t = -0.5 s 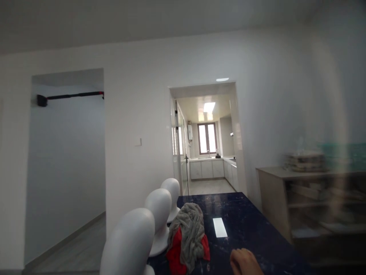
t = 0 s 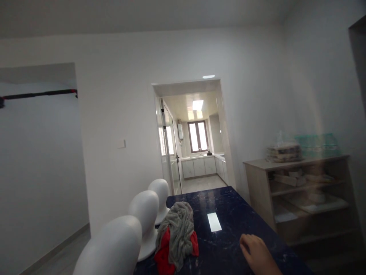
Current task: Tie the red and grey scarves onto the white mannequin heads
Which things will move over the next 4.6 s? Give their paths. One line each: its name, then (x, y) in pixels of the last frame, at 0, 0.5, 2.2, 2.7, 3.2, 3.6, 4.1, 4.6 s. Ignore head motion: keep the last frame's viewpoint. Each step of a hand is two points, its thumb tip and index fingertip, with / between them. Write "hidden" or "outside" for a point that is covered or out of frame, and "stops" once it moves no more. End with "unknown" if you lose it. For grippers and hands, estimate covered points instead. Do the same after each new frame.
grey scarf: (179, 229) (179, 229) hidden (178, 253) (190, 269) outside outside (212, 274)
white mannequin head: (156, 237) (195, 219) (211, 217) stops
right hand: (243, 243)/(241, 247) (246, 228)/(241, 229) (247, 226)/(245, 226) unknown

